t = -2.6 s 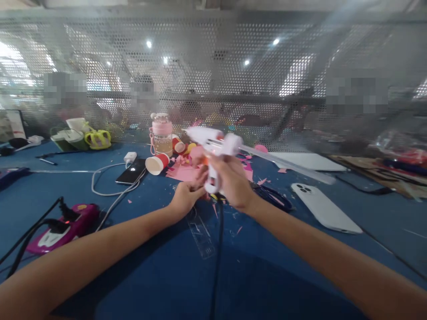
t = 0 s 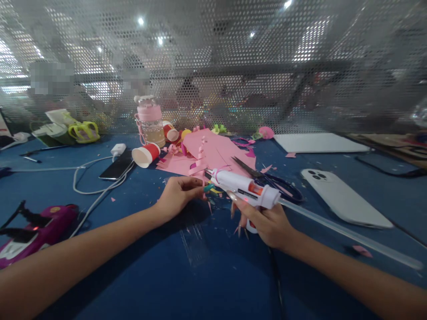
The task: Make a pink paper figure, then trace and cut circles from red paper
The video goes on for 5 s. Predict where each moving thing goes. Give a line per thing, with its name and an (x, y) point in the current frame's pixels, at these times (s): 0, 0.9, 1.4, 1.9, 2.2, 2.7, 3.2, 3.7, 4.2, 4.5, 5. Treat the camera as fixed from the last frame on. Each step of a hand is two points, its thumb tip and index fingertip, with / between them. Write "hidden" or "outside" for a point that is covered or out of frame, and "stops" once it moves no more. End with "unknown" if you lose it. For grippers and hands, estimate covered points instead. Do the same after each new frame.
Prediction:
white hot glue gun: (246, 188) (246, 190) (171, 181) (102, 201) stops
curly pink paper figure: (201, 159) (200, 159) (201, 160) (202, 161) (203, 161) (208, 163) (209, 163) (209, 163) (212, 163) (208, 163) (204, 160)
right hand: (233, 199)/(241, 220) (234, 200)/(238, 218) (167, 204)/(169, 192) (120, 196)/(135, 190) (208, 179)/(216, 167) (203, 177)/(205, 171) (203, 174)/(215, 172) (202, 173)/(217, 170) (202, 175)/(218, 164) (203, 176)/(221, 159) (199, 177)/(207, 168)

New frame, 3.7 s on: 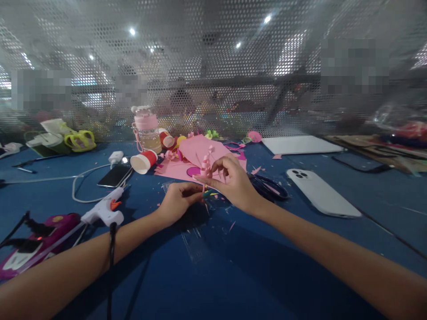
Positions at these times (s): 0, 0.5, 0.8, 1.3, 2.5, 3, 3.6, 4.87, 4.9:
right hand: (200, 177)/(212, 174) (199, 179)/(214, 168) (200, 180)/(216, 164) (197, 181)/(203, 172) (199, 178)/(199, 170) (202, 178)/(207, 165) (201, 180)/(203, 169) (199, 186)/(206, 163) (199, 185)/(206, 163)

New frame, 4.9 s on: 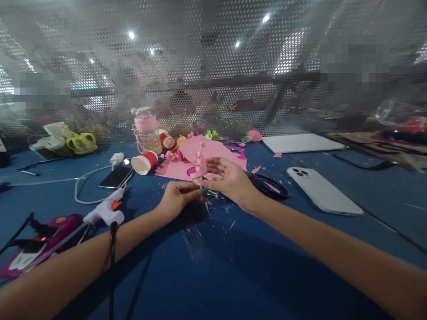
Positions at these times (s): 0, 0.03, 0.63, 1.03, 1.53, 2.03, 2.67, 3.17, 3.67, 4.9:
white hot glue gun: (107, 208) (107, 208) (107, 208) (107, 208) (107, 208) (107, 208) (107, 208) (107, 208) (107, 208) (180, 146)
curly pink paper figure: (200, 166) (201, 166) (207, 168) (206, 167) (208, 170) (208, 168) (200, 165) (195, 163) (193, 163) hidden
left hand: (209, 193)/(208, 192) (210, 194)/(208, 192) (210, 196)/(211, 192) (210, 196)/(211, 192) (210, 199)/(212, 193) (211, 197)/(212, 193) (209, 193)/(207, 190) (207, 190)/(205, 187) (203, 191)/(202, 189) (199, 184)/(200, 182)
right hand: (198, 185)/(205, 163) (199, 184)/(205, 163) (202, 174)/(203, 168) (202, 172)/(204, 167) (206, 167)/(207, 164) (206, 170)/(207, 165) (216, 158)/(207, 160) (219, 173)/(217, 166) (99, 242)/(119, 207) (157, 156)/(167, 160)

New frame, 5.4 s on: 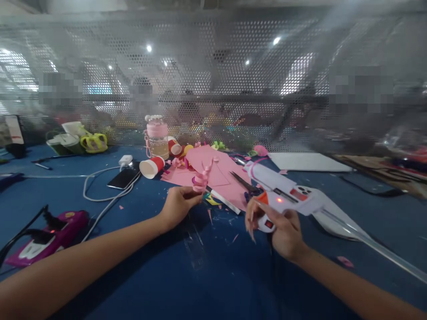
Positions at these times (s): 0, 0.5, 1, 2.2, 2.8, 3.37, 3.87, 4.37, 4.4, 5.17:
white hot glue gun: (280, 190) (262, 206) (254, 205) (251, 203) (252, 203) (256, 202) (246, 210) (120, 191) (119, 192) (131, 198)
curly pink paper figure: (202, 178) (203, 177) (207, 181) (207, 179) (207, 179) (207, 178) (202, 172) (201, 168) (201, 168) (213, 177)
left hand: (205, 197)/(205, 194) (197, 190)/(198, 189) (198, 191)/(199, 190) (200, 192)/(201, 191) (200, 191)/(200, 191) (199, 192)/(201, 190) (201, 193)/(202, 192) (204, 194)/(203, 194) (204, 194)/(203, 194) (213, 205)/(215, 203)
right hand: (258, 203)/(253, 223) (247, 217)/(242, 230) (242, 218)/(240, 229) (240, 215)/(241, 230) (241, 214)/(242, 230) (244, 214)/(244, 231) (239, 229)/(235, 227) (123, 202)/(131, 187) (123, 202)/(131, 187) (212, 187)/(224, 175)

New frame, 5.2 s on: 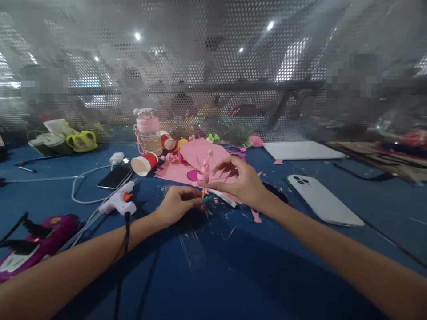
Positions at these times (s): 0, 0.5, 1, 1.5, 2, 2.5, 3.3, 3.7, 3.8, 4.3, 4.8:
right hand: (206, 183)/(217, 170) (210, 177)/(214, 176) (206, 182)/(207, 170) (206, 182)/(205, 178) (212, 175)/(215, 164) (223, 175)/(219, 177) (221, 177)/(219, 178) (223, 178)/(219, 182) (223, 178)/(218, 181) (221, 181)/(218, 183) (221, 181)/(217, 181)

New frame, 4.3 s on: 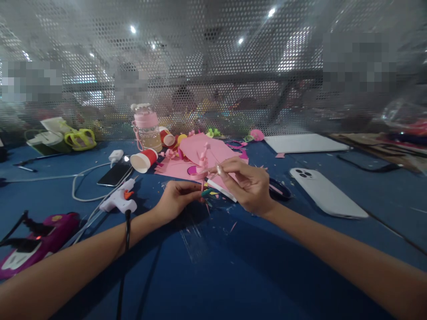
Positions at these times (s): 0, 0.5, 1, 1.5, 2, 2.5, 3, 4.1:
curly pink paper figure: (203, 165) (201, 163) (194, 162) (197, 163) (197, 163) (209, 171) (214, 174) (203, 167)
right hand: (221, 175)/(218, 177) (221, 175)/(217, 175) (218, 183)/(215, 178) (219, 189)/(213, 180) (219, 188)/(213, 179) (214, 173)/(220, 157) (216, 168)/(221, 164) (200, 187)/(198, 182)

